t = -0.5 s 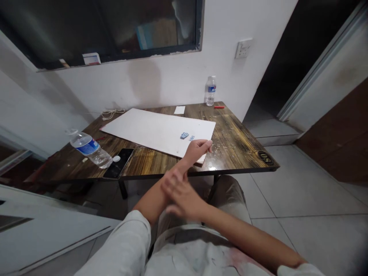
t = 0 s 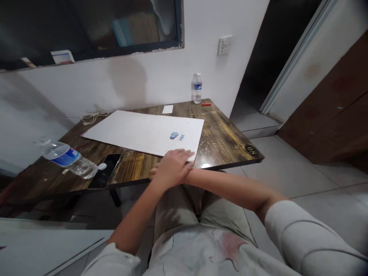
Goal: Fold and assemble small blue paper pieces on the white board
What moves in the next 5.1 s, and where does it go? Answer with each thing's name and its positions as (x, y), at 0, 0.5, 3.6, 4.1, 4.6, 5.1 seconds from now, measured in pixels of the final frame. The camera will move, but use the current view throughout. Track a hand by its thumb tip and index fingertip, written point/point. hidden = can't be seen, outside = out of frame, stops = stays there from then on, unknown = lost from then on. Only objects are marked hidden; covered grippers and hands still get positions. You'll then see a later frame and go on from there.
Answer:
left hand: (197, 164)/(198, 157) (199, 181)/(195, 162) (180, 195)/(179, 192) (163, 185)/(189, 202) (196, 219)/(210, 237) (162, 147)/(167, 151)

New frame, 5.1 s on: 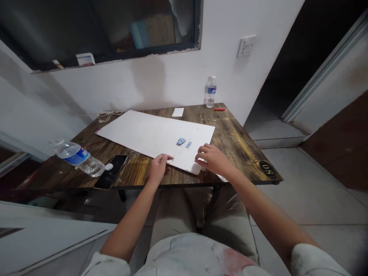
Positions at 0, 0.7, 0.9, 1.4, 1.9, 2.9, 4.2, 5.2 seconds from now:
white bottle cap: (109, 166) (109, 166) (109, 166) (109, 166) (108, 169) (135, 166) stops
left hand: (166, 156)/(172, 159) (168, 160)/(168, 159) (170, 160)/(171, 161) (126, 167)/(121, 164) (109, 169)/(106, 170) (125, 167)/(120, 166) (112, 157)/(119, 154) (115, 174)/(120, 169)
right hand: (196, 160)/(196, 160) (197, 149)/(198, 144) (198, 147)/(200, 147) stops

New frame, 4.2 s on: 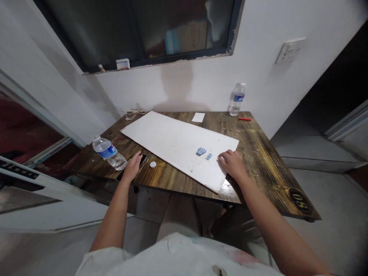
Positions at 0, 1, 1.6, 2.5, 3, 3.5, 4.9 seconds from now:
open water bottle with blue label: (109, 153) (109, 153) (109, 153) (109, 153) (109, 153) (109, 153) (154, 217)
left hand: (136, 154)/(141, 152) (136, 170)/(140, 166) (125, 176)/(130, 174) (124, 212)/(124, 218) unknown
right hand: (219, 158)/(219, 159) (220, 158)/(219, 159) (220, 159)/(219, 159) (221, 159)/(220, 159) (237, 153)/(233, 150) (240, 151)/(236, 163) (228, 152)/(231, 163)

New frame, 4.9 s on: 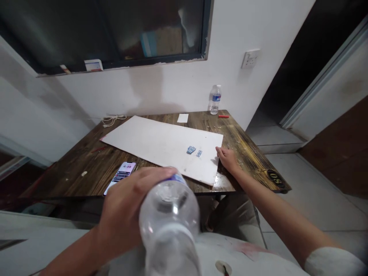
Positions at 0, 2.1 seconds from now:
open water bottle with blue label: (170, 219) (219, 245)
left hand: (169, 201)/(170, 172) (206, 221)/(227, 180)

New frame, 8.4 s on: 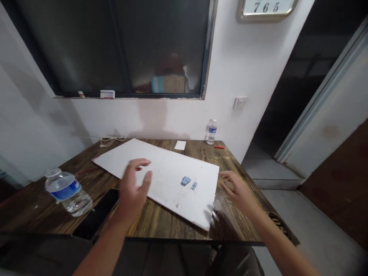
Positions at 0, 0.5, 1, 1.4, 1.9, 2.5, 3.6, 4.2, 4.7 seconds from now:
bunch of folded blue paper pieces: (186, 181) (186, 181) (185, 180) (185, 180) (184, 181) (185, 180) (190, 174) stops
left hand: (147, 171)/(147, 162) (180, 174)/(180, 178) (179, 174)/(180, 178) (180, 175)/(181, 178) (179, 175)/(181, 178) (179, 174)/(182, 177) (182, 173)/(183, 177) (186, 179)/(187, 178) (184, 179)/(187, 176)
right hand: (221, 182)/(218, 176) (185, 177)/(185, 172) (184, 186)/(184, 179) (185, 186)/(182, 178) (183, 189)/(180, 177) (183, 188)/(183, 179) (186, 177)/(189, 176) (189, 181)/(191, 179) (191, 181)/(190, 179)

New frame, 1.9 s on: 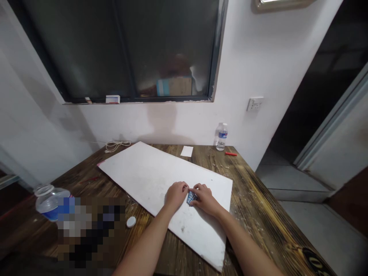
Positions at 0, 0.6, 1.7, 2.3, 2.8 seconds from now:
bunch of folded blue paper pieces: (191, 196) (193, 196) (199, 190) stops
left hand: (186, 187)/(188, 190) (186, 186)/(189, 189) (189, 185)/(190, 189) (193, 193)/(194, 191) (192, 192)/(194, 188)
right hand: (190, 204)/(187, 190) (191, 203)/(191, 192) (194, 190)/(198, 189) (198, 195)/(199, 192) (199, 195)/(199, 192)

